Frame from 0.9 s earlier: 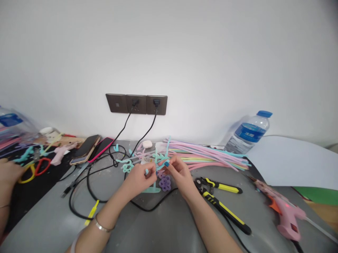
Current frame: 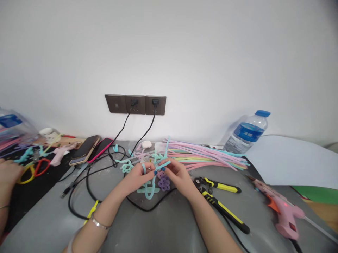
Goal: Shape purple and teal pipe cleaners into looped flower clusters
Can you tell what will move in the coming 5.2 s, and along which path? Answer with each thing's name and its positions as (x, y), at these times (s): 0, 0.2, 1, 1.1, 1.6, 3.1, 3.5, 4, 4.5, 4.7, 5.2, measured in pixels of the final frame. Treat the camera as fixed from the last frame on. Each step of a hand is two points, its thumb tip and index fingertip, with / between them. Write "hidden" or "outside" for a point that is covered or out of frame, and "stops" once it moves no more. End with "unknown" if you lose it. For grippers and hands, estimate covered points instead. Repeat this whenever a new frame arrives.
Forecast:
teal pipe cleaner: (154, 180) (152, 179) (167, 157) (168, 154) (158, 150) (157, 163) (159, 165) (167, 161) (198, 158) (190, 160) (199, 161)
translucent glue sticks: hidden hidden hidden hidden hidden hidden (131, 152) (133, 151) (135, 148) (147, 154) (169, 196)
left hand: (155, 173)/(151, 175) (154, 171)/(149, 174) (140, 153)/(140, 161) (135, 148)/(132, 158) (141, 150)/(150, 152) (131, 160)/(136, 157) (129, 159)/(132, 158) (127, 156)/(131, 154) (132, 153)/(137, 148) (138, 158)/(145, 155) (147, 177)/(145, 191)
right hand: (162, 167)/(160, 166) (165, 164)/(163, 167) (196, 150)/(195, 153) (200, 149)/(199, 152) (191, 149)/(181, 151) (185, 149)/(179, 152) (162, 170)/(154, 167) (167, 164)/(161, 163) (199, 150)/(197, 159) (194, 153)/(196, 164) (193, 163)/(188, 162)

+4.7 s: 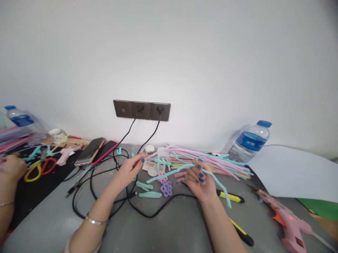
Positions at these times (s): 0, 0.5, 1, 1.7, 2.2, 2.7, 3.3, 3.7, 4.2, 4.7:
teal pipe cleaner: (193, 166) (202, 167) (191, 159) (202, 159) (187, 176) (194, 167) (181, 181) (174, 188) (171, 189) (176, 168)
translucent glue sticks: (151, 158) (171, 201) (182, 202) (140, 156) (158, 158) (174, 175) (190, 229) (203, 239) (207, 238) (164, 156)
left hand: (142, 162)/(148, 159) (150, 180)/(147, 194) (155, 191)/(157, 199) (130, 164)/(131, 166) (156, 171)/(158, 173) (164, 188)/(170, 183) (160, 227)/(168, 235) (176, 229)/(174, 251) (179, 233)/(165, 238) (152, 170)/(149, 178)
right hand: (197, 159)/(199, 170) (196, 169)/(191, 167) (192, 158)/(190, 160) (203, 156)/(204, 157) (184, 159)/(183, 166) (195, 159)/(191, 161) (175, 165)/(176, 167) (166, 171)/(169, 173) (164, 170)/(165, 172) (175, 163)/(173, 174)

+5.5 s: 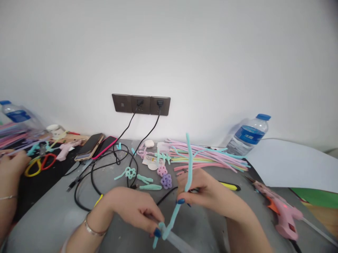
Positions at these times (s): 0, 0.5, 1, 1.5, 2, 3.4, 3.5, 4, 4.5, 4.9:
teal pipe cleaner: (183, 197) (162, 167) (176, 180) (172, 171) (169, 191) (166, 194) (165, 180) (163, 177) (166, 183) (166, 168)
translucent glue sticks: (178, 242) (170, 154) (164, 185) (181, 164) (173, 193) (187, 199) (185, 176) (168, 182) (184, 181) (179, 162)
left hand: (161, 235)/(150, 236) (157, 169)/(156, 177) (159, 186)/(162, 190) (161, 176)/(167, 179) (161, 194)/(164, 199) (161, 197)/(166, 201) (160, 183)/(167, 182) (160, 180)/(166, 180) (161, 187)/(168, 188) (161, 170)/(166, 164)
right hand: (175, 197)/(182, 208) (166, 162)/(168, 175) (169, 184)/(165, 188) (169, 169)/(175, 172) (174, 187)/(175, 192) (171, 179)/(173, 182) (171, 174)/(174, 178) (174, 180)/(172, 183) (171, 177)/(174, 182) (171, 170)/(172, 171)

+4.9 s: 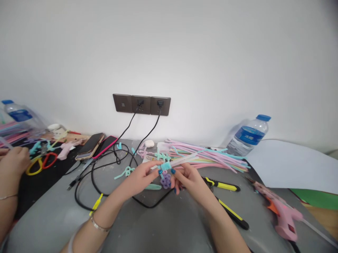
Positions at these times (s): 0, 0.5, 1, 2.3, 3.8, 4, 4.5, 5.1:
teal pipe cleaner: (166, 167) (166, 169) (166, 172) (168, 177) (169, 176) (169, 176) (169, 174) (170, 177)
translucent glue sticks: (178, 162) (180, 164) (181, 168) (182, 173) (183, 170) (183, 170) (182, 170) (185, 173)
left hand: (161, 170)/(166, 164) (163, 172)/(162, 181) (167, 175)/(162, 186) (165, 182)/(157, 190) (168, 180)/(167, 188) (168, 179)/(168, 187) (166, 179)/(170, 176) (167, 181)/(170, 176)
right hand: (170, 169)/(172, 171) (175, 174)/(169, 173) (176, 174)/(170, 179) (175, 177)/(172, 174) (173, 173)/(174, 174) (173, 173)/(174, 174) (175, 171)/(173, 172) (176, 175)/(174, 173)

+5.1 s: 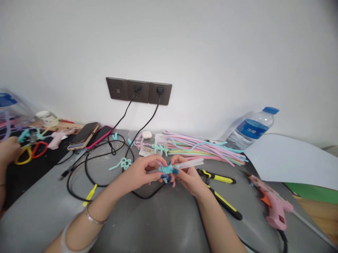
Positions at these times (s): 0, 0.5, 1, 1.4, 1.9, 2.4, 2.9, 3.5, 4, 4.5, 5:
teal pipe cleaner: (167, 169) (169, 173) (169, 175) (166, 169) (165, 175) (165, 174) (166, 170) (164, 170) (171, 170) (180, 163) (183, 165)
translucent glue sticks: (183, 166) (185, 170) (186, 172) (180, 165) (177, 171) (179, 171) (180, 165) (176, 168) (167, 168) (162, 163) (156, 165)
left hand: (163, 174)/(166, 169) (165, 179)/(168, 172) (167, 178)/(166, 174) (162, 175)/(160, 170) (163, 180)/(160, 186) (162, 177)/(152, 177) (161, 172)/(161, 181) (163, 177)/(157, 186) (155, 177)/(144, 180) (149, 166)/(139, 175) (139, 169)/(131, 176)
right hand: (173, 168)/(171, 165) (174, 172)/(173, 169) (176, 174)/(173, 170) (170, 169)/(168, 169) (167, 176)/(169, 174) (165, 175)/(170, 173) (169, 170)/(172, 167) (165, 172)/(154, 170) (172, 169)/(166, 168) (177, 162)/(172, 160) (182, 165)/(177, 162)

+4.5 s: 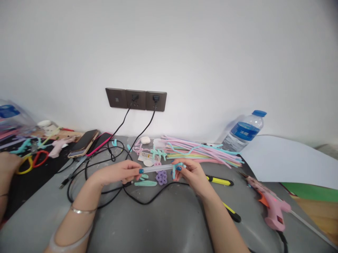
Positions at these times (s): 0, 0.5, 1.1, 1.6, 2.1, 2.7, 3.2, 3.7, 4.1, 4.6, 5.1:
teal pipe cleaner: (177, 167) (180, 169) (175, 168) (168, 169) (167, 168) (165, 166) (163, 162) (166, 168) (163, 169) stops
translucent glue sticks: (160, 168) (155, 170) (143, 149) hidden hidden hidden hidden hidden hidden hidden hidden
left hand: (147, 171)/(138, 181) (138, 175)/(130, 182) (141, 154)/(143, 153) (167, 171)/(163, 171) (164, 171)/(161, 172) (164, 170)/(160, 169) (161, 165)/(161, 165) (164, 169)/(161, 169) (163, 173)/(158, 169) (162, 173)/(166, 169) (163, 171)/(163, 166)
right hand: (174, 166)/(170, 164) (179, 168)/(174, 166) (175, 168)/(170, 165) (168, 168)/(162, 164) (164, 168)/(159, 164) (163, 167)/(159, 162) (178, 160)/(177, 153) (173, 165)/(175, 163) (166, 170)/(168, 167) (162, 170)/(164, 169) (167, 172)/(166, 172)

